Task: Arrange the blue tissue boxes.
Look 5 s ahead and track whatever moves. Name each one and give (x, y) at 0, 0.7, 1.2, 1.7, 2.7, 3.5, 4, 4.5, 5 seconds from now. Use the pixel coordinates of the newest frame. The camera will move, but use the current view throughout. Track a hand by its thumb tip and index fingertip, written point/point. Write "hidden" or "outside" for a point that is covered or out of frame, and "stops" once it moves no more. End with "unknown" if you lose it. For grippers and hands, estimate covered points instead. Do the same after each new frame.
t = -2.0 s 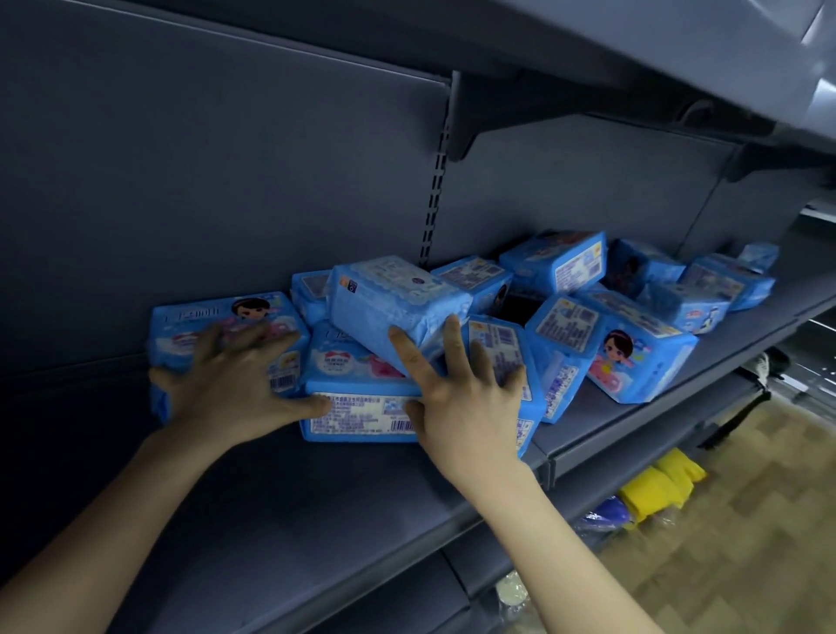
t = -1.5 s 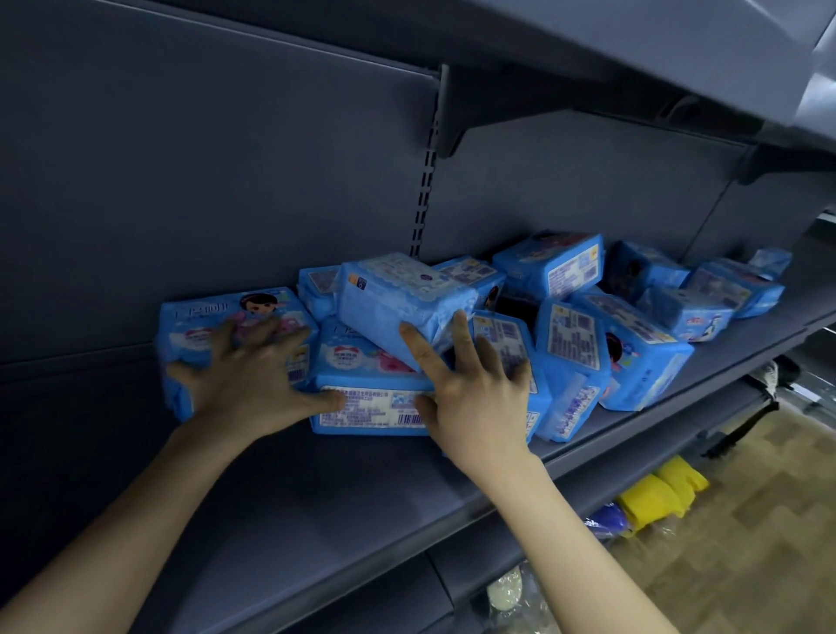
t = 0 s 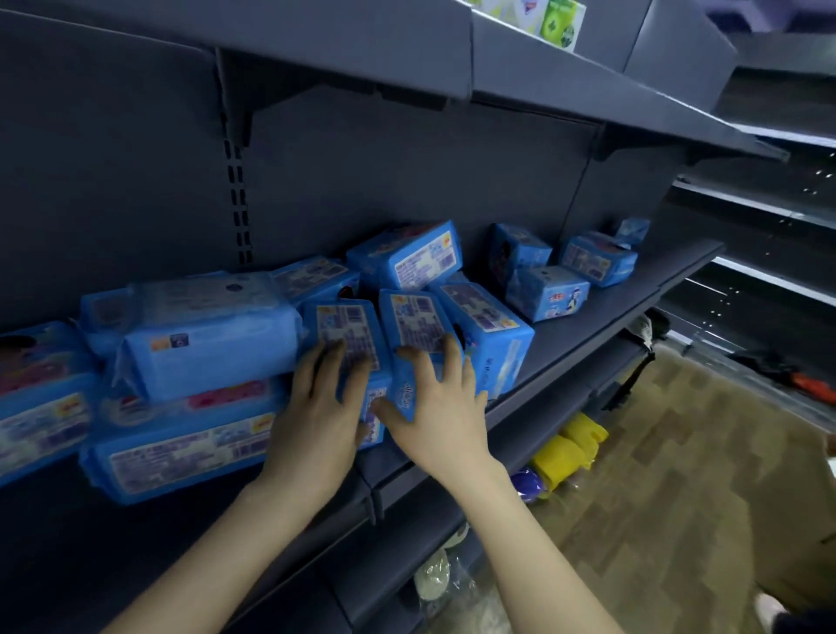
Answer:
blue tissue pack with cartoon girl: (350, 363) (369, 343) (393, 326) (404, 323) (437, 331) stops
blue tissue pack with white label: (418, 342) (436, 329) (453, 314) (473, 313) stops
blue tissue pack with cartoon girl: (486, 333) (510, 319) (516, 304) stops
left hand: (352, 446)/(355, 361) (393, 407)/(395, 336) (422, 386)/(419, 323) (405, 407)/(406, 338) (59, 483)/outside (199, 431)/(101, 342) (262, 412)/(165, 330) (270, 409)/(164, 332) (255, 410)/(168, 341)
right hand: (375, 397)/(396, 344) (440, 378)/(443, 319) (467, 342)/(460, 302) (425, 371)/(412, 315) (119, 457)/(97, 375) (248, 406)/(238, 361) (292, 385)/(282, 346) (297, 379)/(287, 344) (296, 375)/(284, 343)

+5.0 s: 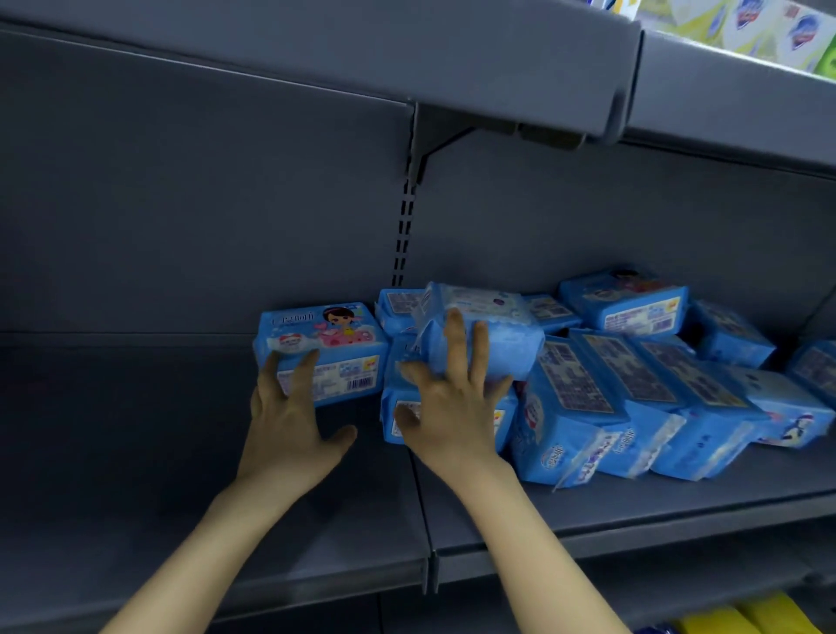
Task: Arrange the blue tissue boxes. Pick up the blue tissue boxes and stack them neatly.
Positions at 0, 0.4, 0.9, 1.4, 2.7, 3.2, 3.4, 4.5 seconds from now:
blue tissue pack with cartoon girl: (321, 350) (321, 350) (321, 350) (321, 350) (322, 356) (283, 351) (268, 345) (222, 423)
left hand: (355, 418)/(310, 335) (368, 436)/(338, 356) (506, 469)/(496, 402) (418, 397)/(389, 331) (280, 339)/(277, 358) (246, 343)/(206, 342) (231, 342)/(173, 328) (67, 500)/(124, 390)
right hand: (399, 399)/(400, 366) (385, 411)/(381, 386) (515, 443)/(514, 402) (512, 428)/(511, 392) (369, 349)/(357, 343) (354, 369)/(337, 353) (332, 377)/(332, 350) (220, 411)/(208, 428)

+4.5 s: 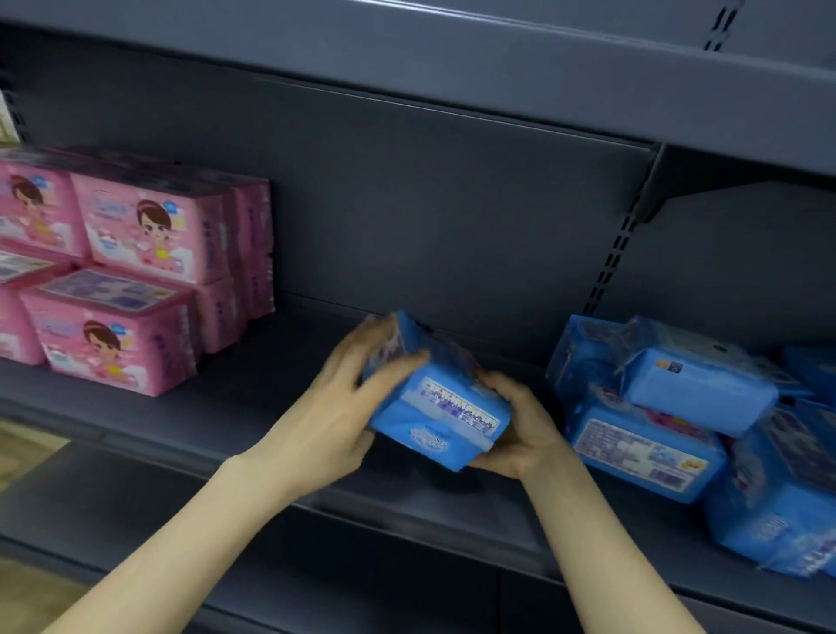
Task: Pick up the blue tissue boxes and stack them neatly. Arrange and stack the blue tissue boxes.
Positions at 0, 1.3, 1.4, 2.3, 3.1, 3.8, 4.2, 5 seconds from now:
blue tissue pack with cartoon girl: (434, 395) (344, 362) (348, 356) (361, 304) (361, 310) (374, 313) stops
left hand: (358, 415)/(424, 347) (309, 383)/(306, 319) (308, 369)/(310, 315) (330, 311)/(330, 264) (332, 310)/(329, 269) (339, 307)/(328, 264) (353, 329)/(360, 273) (523, 497)/(559, 433)
right hand: (464, 382)/(445, 393) (359, 370)/(375, 315) (363, 365)/(378, 313) (370, 307)/(390, 263) (374, 309)/(386, 271) (390, 313)/(402, 274) (383, 329)/(395, 280) (562, 520)/(593, 450)

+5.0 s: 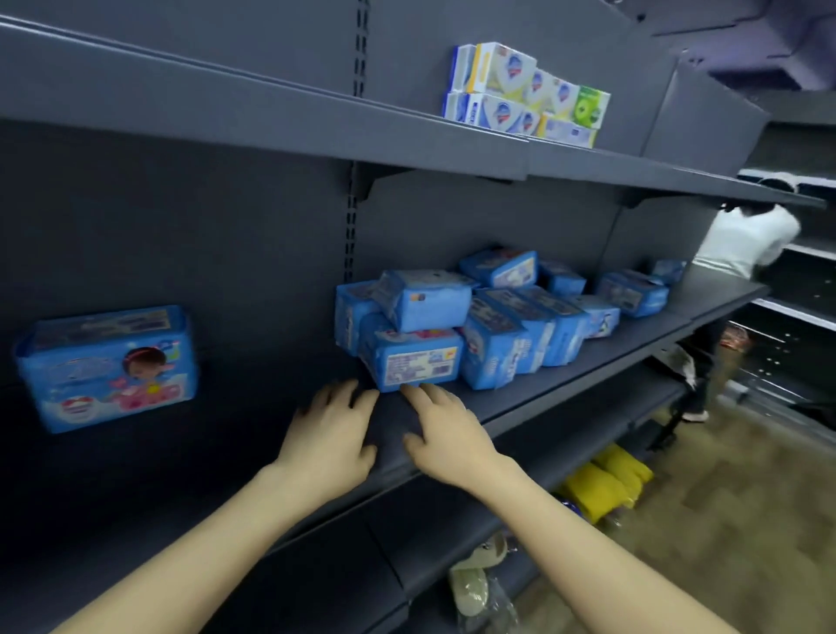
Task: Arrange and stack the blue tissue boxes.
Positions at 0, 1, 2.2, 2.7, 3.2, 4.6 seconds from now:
blue tissue pack with cartoon girl: (411, 354) (411, 354) (411, 354) (411, 354) (411, 357) (394, 371)
light blue tissue pack: (426, 299) (403, 306) (438, 274) (446, 271) stops
left hand: (379, 434)/(380, 376) (426, 318)/(392, 280) (457, 291)/(434, 251) (413, 319)/(381, 284) (396, 338)/(381, 337) (405, 358)/(369, 331)
right hand: (407, 431)/(403, 375) (452, 317)/(455, 277) (472, 283)/(469, 248) (428, 310)/(418, 286) (426, 369)/(393, 310) (404, 324)/(404, 354)

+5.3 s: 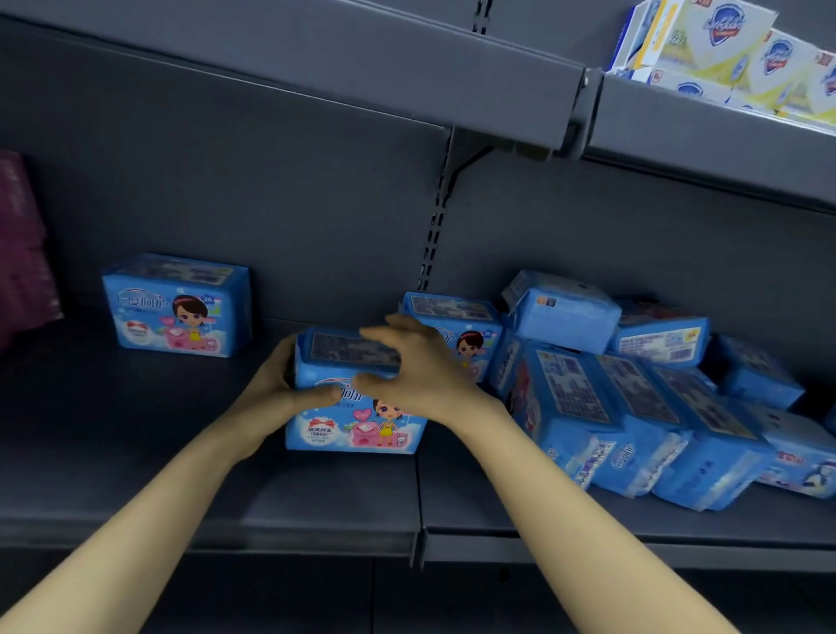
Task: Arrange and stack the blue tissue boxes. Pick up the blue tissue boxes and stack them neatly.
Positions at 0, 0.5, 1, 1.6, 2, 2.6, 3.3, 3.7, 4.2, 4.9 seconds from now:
blue tissue pack with cartoon girl: (358, 392) (352, 397) (336, 400) (212, 256) (184, 232) (206, 241) (210, 242) (194, 238) stops
left hand: (343, 397)/(334, 332) (327, 415)/(315, 361) (304, 410)/(288, 353) (151, 247)/(137, 204) (118, 222)/(109, 195) (142, 250)/(132, 198) (144, 246)/(118, 189) (104, 242)/(86, 174) (246, 355)/(265, 293) (468, 451)/(483, 386)
right hand: (352, 371)/(358, 320) (367, 398)/(356, 342) (348, 396)/(330, 342) (204, 260)/(193, 203) (166, 228)/(152, 172) (174, 229)/(163, 180) (175, 228)/(167, 177) (173, 216)/(184, 163) (265, 362)/(288, 301) (504, 456)/(534, 395)

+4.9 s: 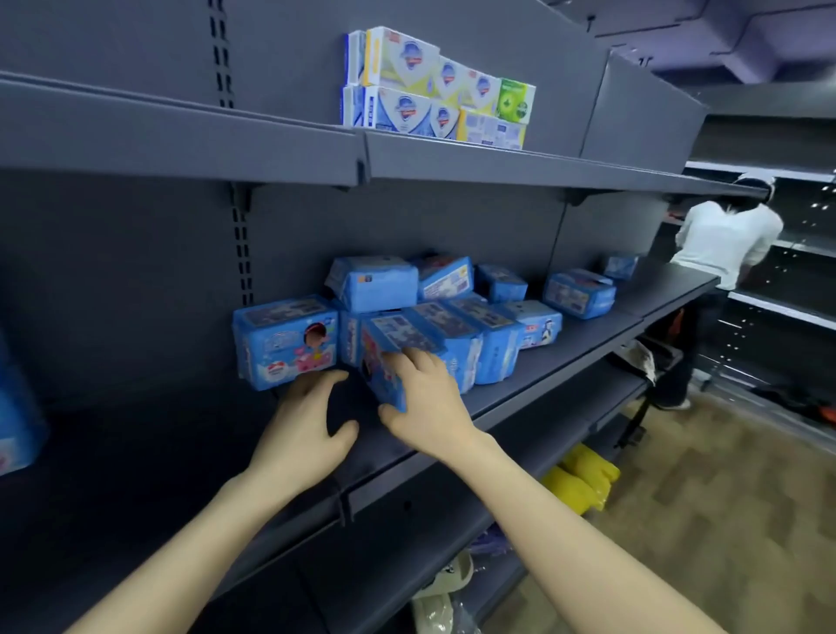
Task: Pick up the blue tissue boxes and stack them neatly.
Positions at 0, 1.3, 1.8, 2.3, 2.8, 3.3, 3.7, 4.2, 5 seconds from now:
blue tissue pack with cartoon girl: (398, 356) (374, 368) (345, 379) (326, 377) (332, 359) (318, 373) (286, 385) (258, 415) outside
left hand: (355, 414)/(346, 361) (382, 416)/(367, 378) (374, 403)/(335, 386) (361, 397)/(315, 383) (387, 434)/(313, 366) (351, 411)/(320, 343) (376, 428)/(328, 379) (296, 454)/(228, 390) outside
right hand: (381, 404)/(385, 352) (398, 365)/(411, 337) (400, 381)/(409, 345) (388, 399)/(397, 338) (378, 377)/(398, 329) (381, 337)/(375, 347) (378, 389)/(365, 317) (322, 429)/(295, 355) outside

